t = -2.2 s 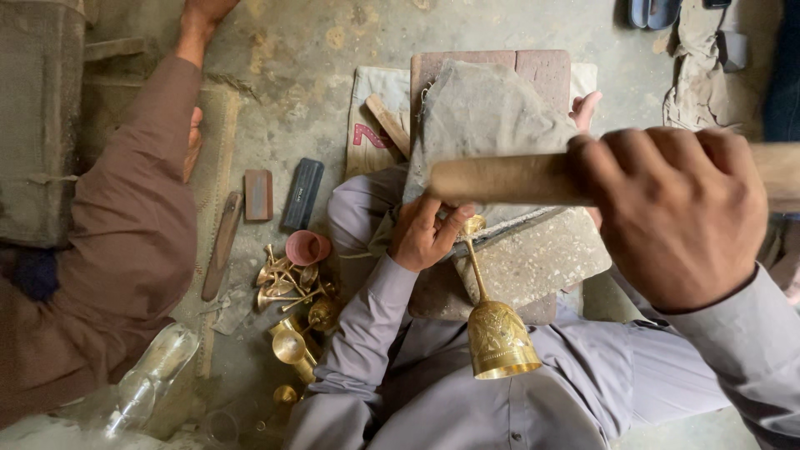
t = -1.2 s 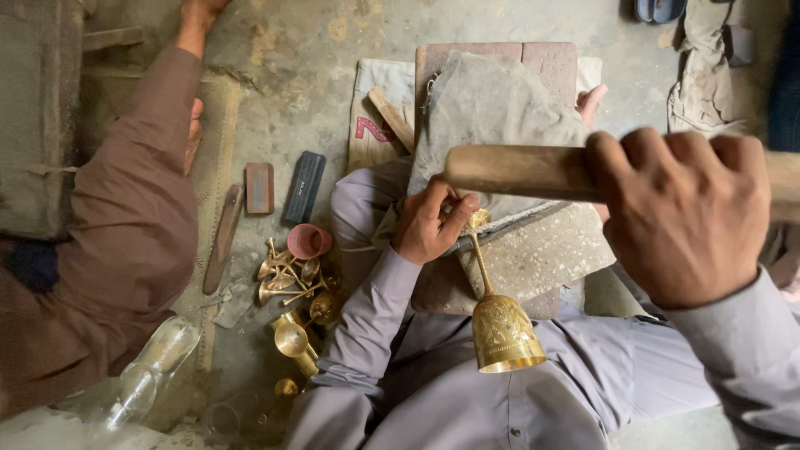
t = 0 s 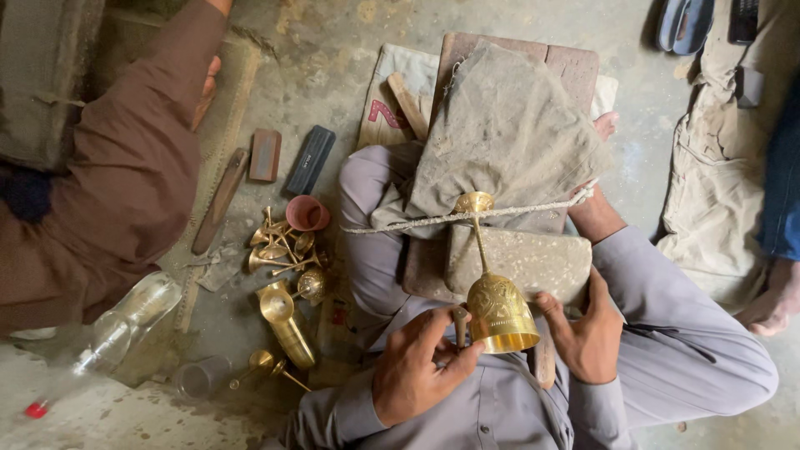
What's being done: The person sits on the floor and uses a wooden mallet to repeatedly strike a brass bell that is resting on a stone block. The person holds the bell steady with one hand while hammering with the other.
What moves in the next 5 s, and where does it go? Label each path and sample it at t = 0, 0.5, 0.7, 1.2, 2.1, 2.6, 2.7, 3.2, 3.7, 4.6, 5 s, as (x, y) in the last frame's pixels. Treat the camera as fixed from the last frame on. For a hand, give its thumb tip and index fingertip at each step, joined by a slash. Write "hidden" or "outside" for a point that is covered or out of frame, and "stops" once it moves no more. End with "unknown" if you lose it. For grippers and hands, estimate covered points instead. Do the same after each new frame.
wooden mallet stick: (545, 350) (545, 350) (545, 350) (545, 350) (545, 350) (545, 350) (545, 350) (623, 313) (697, 137) (659, 160) (652, 125)
engraved brass bell-shaped goblet: (494, 291) (501, 282) (502, 268) (494, 249) (502, 267) (506, 276) stops
speckled stone block: (520, 265) (490, 258) (469, 246) (466, 230) (500, 259) stops
small metal chisel: (460, 328) (464, 324) (456, 317) (473, 319) (475, 323) (429, 284) (415, 249) (472, 174) (477, 180) hidden hidden
left hand: (478, 348)/(464, 313) (482, 342)/(467, 300) (482, 333)/(466, 298) (494, 337)/(471, 305) (495, 346)/(474, 306) (452, 305)/(436, 291) (438, 266)/(426, 246) (488, 184)/(472, 168) (485, 186)/(480, 167) (487, 185)/(481, 168) (479, 187)/(468, 169)
right hand: (539, 294)/(581, 264) (531, 259)/(540, 234) (493, 239)/(484, 203) (495, 234)/(487, 210) (539, 326)/(537, 286) (599, 311)/(592, 291) (569, 317)/(575, 301) (588, 337)/(613, 317) (609, 203)/(669, 165) (621, 216)/(650, 182) (637, 191)/(655, 151)

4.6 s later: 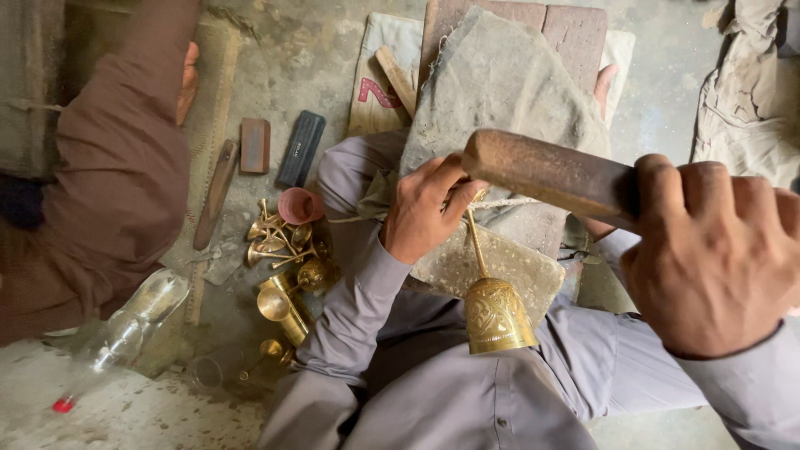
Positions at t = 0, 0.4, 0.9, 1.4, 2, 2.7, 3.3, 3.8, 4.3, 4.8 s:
wooden mallet stick: (650, 204) (641, 189) (614, 162) (606, 166) (627, 187) (649, 253) (684, 299) (732, 209) (689, 174) (654, 183)
small metal chisel: hidden hidden hidden hidden hidden (404, 182) (496, 162) (517, 163) (496, 155) (492, 158)
left hand: (478, 179)/(471, 161) (469, 183)/(457, 163) (470, 187)/(455, 183) (473, 184)/(457, 179) (474, 187)/(462, 182) (431, 185)/(423, 178) (499, 182)/(495, 149) (506, 181)/(518, 149) (495, 178)/(495, 142) (497, 174)/(497, 140)
right hand: (622, 217)/(656, 181) (639, 196)/(660, 155) (590, 202)/(633, 130) (572, 199)/(630, 133) (589, 200)/(626, 147) (665, 286)/(671, 248) (669, 318)/(701, 282) (699, 237)/(737, 181) (699, 207)/(693, 155) (698, 204)/(682, 156)

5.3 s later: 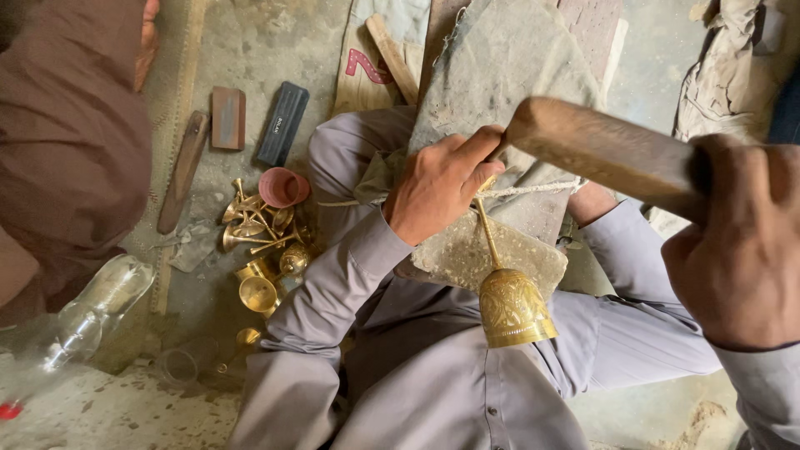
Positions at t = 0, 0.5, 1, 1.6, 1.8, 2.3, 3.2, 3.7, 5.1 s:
wooden mallet stick: (688, 179) (700, 191) (646, 200) (578, 264) (578, 264) (578, 264) (593, 267) (641, 243) (690, 206)
small metal chisel: (498, 150) (473, 154) (473, 156) (472, 157) (470, 156) (482, 149) (557, 151) (566, 172) (557, 151)
left hand: (501, 168)/(499, 139) (490, 167)/(480, 148) (474, 180)/(467, 167) (466, 180)/(458, 166) (467, 176)/(453, 169) (474, 172)/(460, 163) (541, 166)/(563, 147) (541, 166)/(561, 161) (535, 174)/(556, 143)
right hand: (713, 204)/(713, 150) (716, 220)/(725, 147) (665, 215)/(666, 161) (578, 313)/(633, 274) (506, 340)/(521, 311) (483, 331)/(560, 304) (566, 280)/(587, 268) (603, 269)/(627, 246) (685, 226)/(699, 197)

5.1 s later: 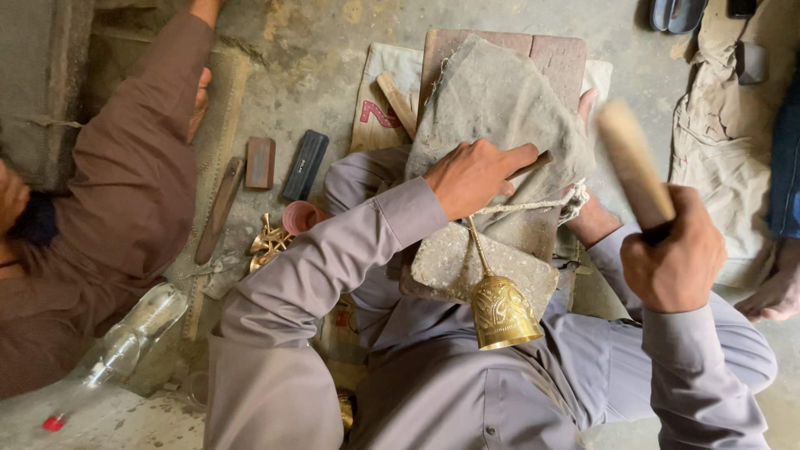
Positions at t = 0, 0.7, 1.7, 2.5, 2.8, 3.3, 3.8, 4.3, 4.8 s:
wooden mallet stick: (652, 206) (667, 198) (657, 188) (620, 186) (621, 189) (655, 166) (616, 174) (613, 170) (608, 278)
small metal chisel: (529, 166) (527, 164) (474, 177) (469, 177) (474, 175) (481, 172) (474, 170) (474, 171) (429, 222)
left hand: (513, 187)/(527, 159) (515, 187)/(527, 153) (486, 190)/(474, 168) (480, 185)/(468, 175) (484, 184)/(472, 172) (488, 193)/(482, 164) (482, 188)/(468, 166) (480, 190)/(471, 166) (433, 223)/(438, 211)
right hand: (652, 226)/(660, 197) (670, 221)/(676, 189) (671, 214)/(669, 171) (630, 180)/(634, 155) (631, 183)/(632, 169) (649, 196)/(653, 151) (641, 180)/(629, 148) (638, 187)/(625, 147) (592, 292)/(623, 263)

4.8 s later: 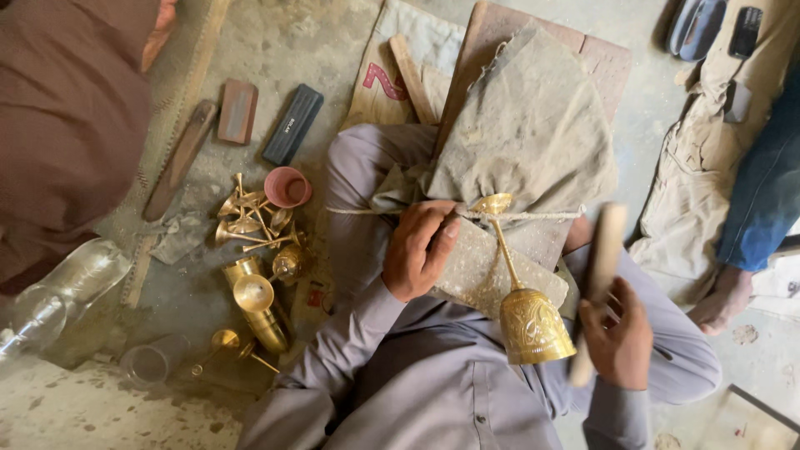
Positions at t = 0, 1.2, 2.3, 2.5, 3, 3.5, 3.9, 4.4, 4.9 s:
wooden mallet stick: (598, 295) hidden (541, 321) (592, 309) (596, 276) (595, 268) (635, 263) (640, 262) (640, 259)
engraved brass bell-shaped goblet: (525, 302) (492, 302) (484, 306) stops
small metal chisel: (445, 225) (429, 249) (537, 184) (545, 195) (543, 202) (540, 214) (540, 207) (535, 204) (523, 206)
left hand: (451, 227)/(454, 214) (437, 251)/(441, 243) (530, 206)/(548, 171) (525, 207)/(548, 187) (526, 218)/(546, 195) (526, 224)/(548, 204) (522, 220)/(537, 198) stops
right hand: (579, 307)/(610, 281) (502, 354)/(527, 317) (529, 321)/(537, 304) (567, 334)/(581, 312) (571, 284)/(592, 273) (591, 280)/(615, 262) (616, 283)/(636, 259) (624, 276)/(645, 251) (632, 278)/(651, 252)

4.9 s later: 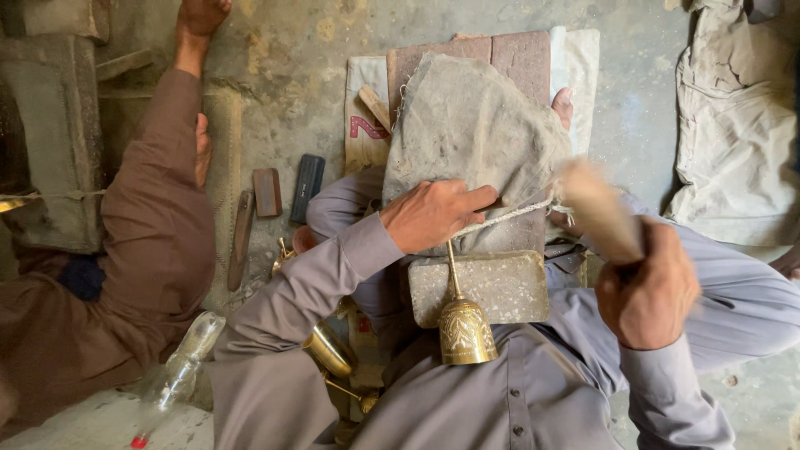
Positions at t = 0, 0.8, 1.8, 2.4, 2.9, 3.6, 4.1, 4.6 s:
wooden mallet stick: (622, 238) (625, 219) (612, 226) (624, 233) (615, 227) (544, 243) (607, 243) (607, 233)
small metal chisel: (477, 210) (456, 218) hidden (453, 209) (468, 220) hidden hidden hidden
left hand: (483, 221)/(486, 199) (462, 228)/(455, 208) (460, 227)/(456, 207) (458, 226)/(455, 198) (463, 233)/(471, 210) (434, 239)/(434, 221) (454, 235)/(452, 219) (463, 233)/(460, 212)
right hand: (620, 260)/(631, 228) (624, 211)/(614, 187) (595, 223)/(590, 189) (638, 246)/(630, 211) (611, 244)/(611, 203) (576, 252)/(574, 207) (591, 247)/(578, 203) (592, 225)/(578, 194)

